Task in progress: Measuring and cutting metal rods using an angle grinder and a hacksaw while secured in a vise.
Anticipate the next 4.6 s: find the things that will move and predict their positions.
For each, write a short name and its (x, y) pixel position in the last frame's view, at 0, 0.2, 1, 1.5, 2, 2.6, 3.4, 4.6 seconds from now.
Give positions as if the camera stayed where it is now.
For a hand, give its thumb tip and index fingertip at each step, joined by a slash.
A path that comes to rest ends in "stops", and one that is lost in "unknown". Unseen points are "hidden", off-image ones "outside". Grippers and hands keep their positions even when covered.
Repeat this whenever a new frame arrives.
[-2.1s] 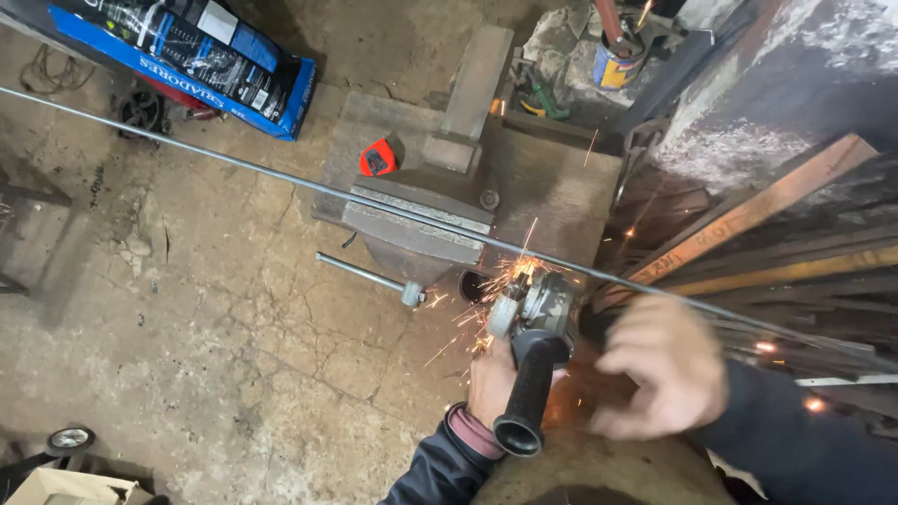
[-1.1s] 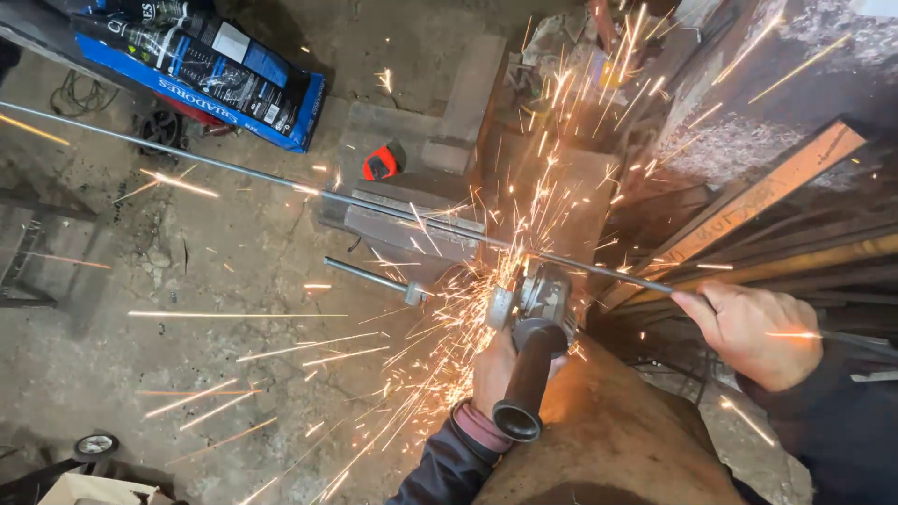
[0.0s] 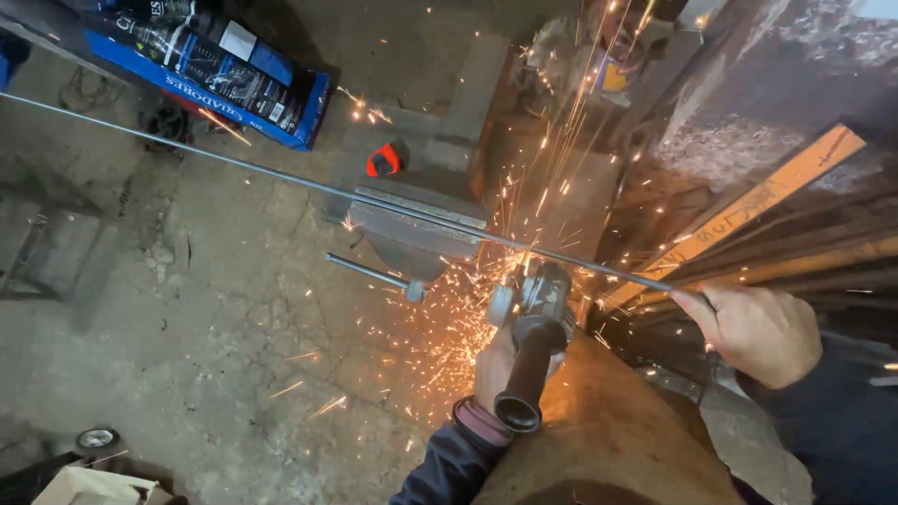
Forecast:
red and black angle grinder: (540, 314) (540, 316) (537, 312) (537, 309) (538, 313) (535, 308) (518, 376) (560, 314)
long steel rod: (421, 216) (421, 216) (422, 215) (422, 217) (423, 216) (280, 177) stops
short steel rod piece: hidden hidden hidden hidden hidden (715, 298) (696, 342) (725, 361)
left hand: (563, 358)/(535, 327) (563, 357)/(528, 320) (562, 355)/(533, 321) (563, 351)/(531, 321) (562, 351)/(531, 319) (562, 348)/(538, 318) (520, 429)/(513, 403) (578, 363)/(576, 321)
right hand: (678, 306)/(716, 319) (678, 300)/(714, 307) (679, 298)/(714, 307) (677, 301)/(718, 314) (679, 298)/(715, 306) (678, 293)/(710, 296) (678, 349)/(710, 339) (734, 393)/(723, 405)

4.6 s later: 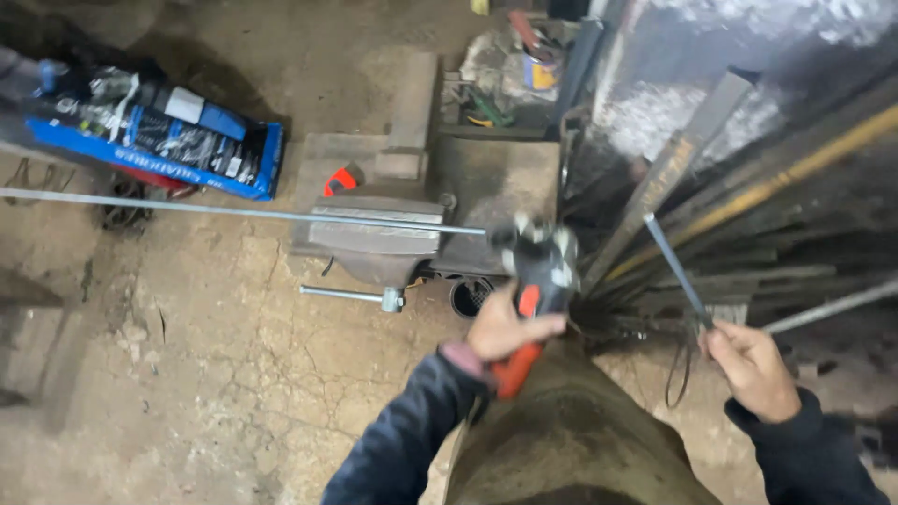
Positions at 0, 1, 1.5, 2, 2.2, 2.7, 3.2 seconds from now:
red and black angle grinder: (536, 288) (533, 198) (504, 196) (516, 175) stops
long steel rod: (253, 212) (253, 212) (253, 212) (253, 212) (253, 212) (253, 212) (317, 217)
short steel rod piece: (697, 309) (645, 420) (647, 396) hidden hidden hidden hidden
steel vise handle: (348, 295) (348, 295) (348, 295) (348, 295) (348, 295) (347, 281) (442, 287)
left hand: (559, 325)/(552, 290) (553, 258)/(521, 205) (526, 266)/(502, 226) (498, 330)/(475, 300) (478, 359)/(469, 333) (209, 250)/(187, 235) (205, 204)/(196, 205)
right hand: (712, 335)/(706, 351) (638, 411)/(639, 412) (631, 402)/(643, 397) (597, 447)/(611, 458) (572, 429)/(588, 430) (317, 324)/(318, 292) (375, 290)/(383, 288)

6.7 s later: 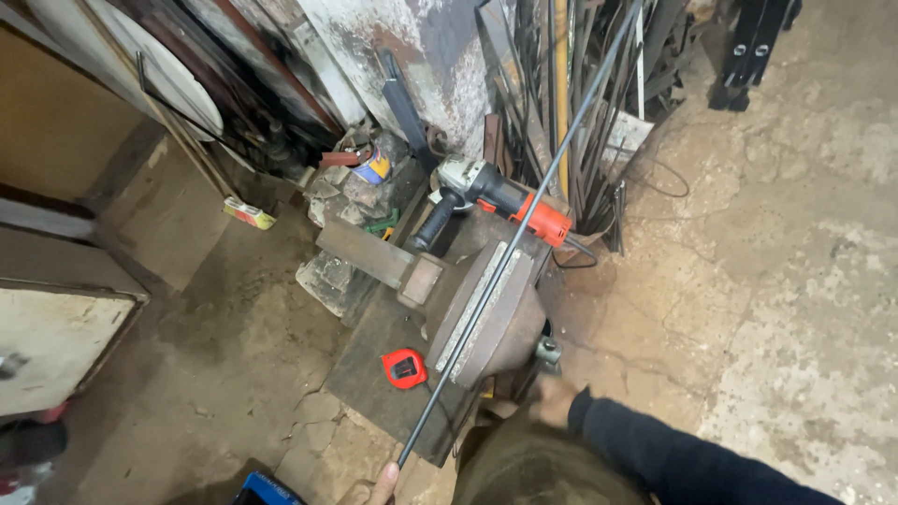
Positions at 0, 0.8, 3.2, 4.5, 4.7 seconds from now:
long steel rod: (502, 264) (490, 294) stops
red tape measure: (404, 369) (404, 369) (451, 397) (497, 304) (491, 307)
yellow-handled hacksaw: hidden hidden (533, 130) (514, 162) (546, 151)
steel vise handle: (549, 362) (528, 377) hidden (543, 373) (543, 373)
left hand: (391, 468)/outside (393, 414)/(368, 425) (461, 389)/(454, 370) (528, 295)/(506, 273) (522, 294)/(502, 277)
right hand: (533, 409)/(533, 394) (489, 463)/(492, 452) (652, 8)/(654, 24) (508, 180)/(497, 176) (520, 157)/(519, 154)

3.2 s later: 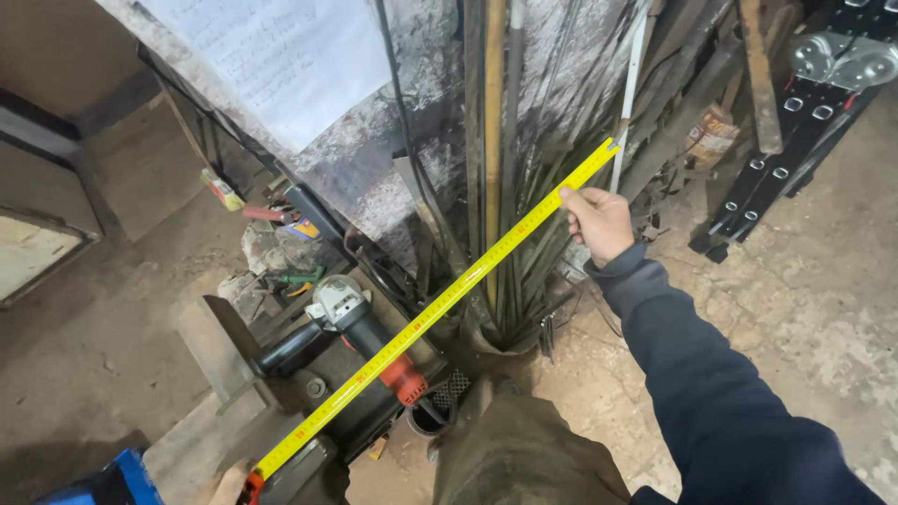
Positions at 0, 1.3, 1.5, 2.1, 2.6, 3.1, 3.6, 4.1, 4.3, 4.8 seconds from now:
red tape measure: (247, 487) (231, 472) (225, 472) (217, 461) (223, 464) stops
yellow-handled hacksaw: (393, 274) (393, 281) (421, 287) (500, 374) (407, 450) (297, 488) (292, 489) (293, 484) (293, 484) (283, 497)
left hand: (245, 493)/(248, 470) (237, 494)/(229, 460) (236, 487)/(227, 459) (222, 477)/(222, 458) (229, 472)/(225, 468) (230, 476)/(227, 467) stops
right hand: (562, 192)/(563, 206) (406, 282)/(399, 272) (418, 268)/(423, 261) (535, 331)/(527, 340) (494, 409)/(481, 417) (396, 430)/(405, 445) (391, 430)/(399, 442) (394, 429)/(401, 441) (394, 430)/(401, 441) (382, 433)/(394, 447)

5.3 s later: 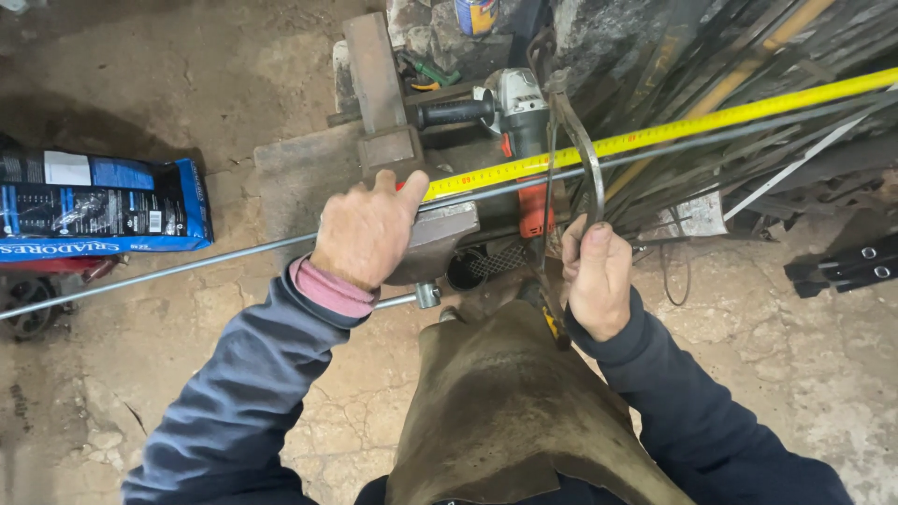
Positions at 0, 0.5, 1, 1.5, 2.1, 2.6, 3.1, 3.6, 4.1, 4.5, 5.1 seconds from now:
red and black angle grinder: (528, 140) (528, 140) (528, 140) (528, 140) (528, 140) (528, 140) (528, 140) (528, 140) (528, 140) (528, 140) (587, 102)
long steel rod: (442, 203) (442, 203) (442, 203) (442, 203) (442, 203) (442, 203) (412, 188) (427, 201) (509, 160) stops
red tape measure: (397, 189) (394, 149) (303, 168) (340, 234) stops
yellow-handled hacksaw: (571, 217) (570, 220) (578, 215) (585, 208) (593, 222) (575, 208) (599, 223) (611, 218) (672, 197) (624, 224) (597, 128)
left hand: (401, 199)/(403, 191) (401, 162)/(409, 144) (315, 178)/(279, 140) (301, 145)/(264, 128) (615, 384)/(582, 346) (614, 369)/(591, 362) (668, 393)/(647, 417) (672, 364)/(653, 374) (632, 388)/(599, 363) (565, 373)/(551, 367) (606, 158)/(566, 155)
right hand: (603, 229)/(571, 259) (602, 230)/(569, 261) (609, 229)/(574, 261) (623, 212)/(590, 250) (635, 120)/(615, 183) (587, 90)/(577, 109) (566, 146)/(571, 150) (573, 163)/(577, 160) (698, 165)/(679, 196) (622, 225)/(622, 232) (582, 141)/(582, 138)

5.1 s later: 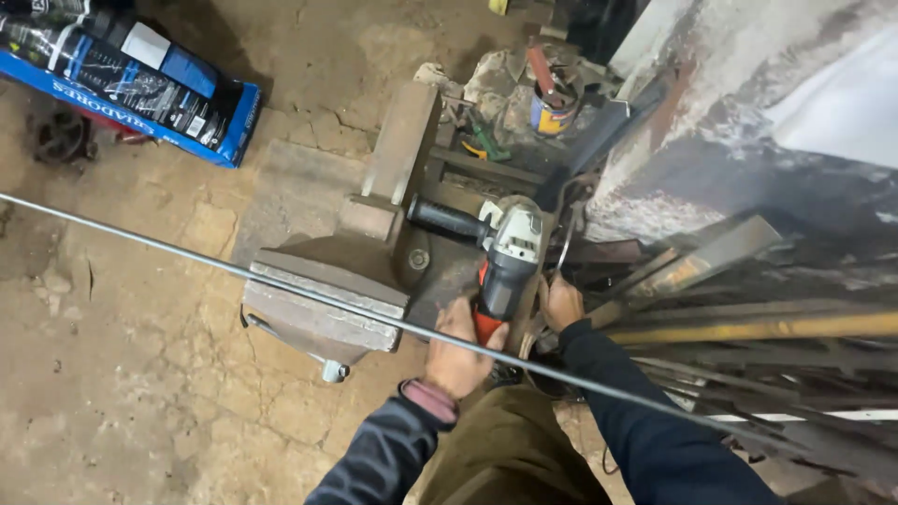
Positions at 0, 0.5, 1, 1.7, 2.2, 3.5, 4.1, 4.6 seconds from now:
red and black angle grinder: (505, 274) (491, 297) (417, 444) (366, 469) (385, 452) (422, 414) stops
long steel rod: (407, 327) (407, 327) (407, 327) (407, 327) (407, 327) (407, 327) (323, 301) (322, 303)
left hand: (501, 329)/(472, 304) (508, 329)/(472, 291) (417, 475)/(404, 425) (392, 488)/(390, 436) (416, 477)/(409, 420) (451, 451)/(422, 425) (459, 454)/(425, 419) (458, 451)/(428, 409)
right hand: (540, 278)/(546, 274) (536, 288)/(546, 275) (504, 399)/(512, 381) outside outside outside (555, 390)/(586, 398) (553, 393)/(586, 402)

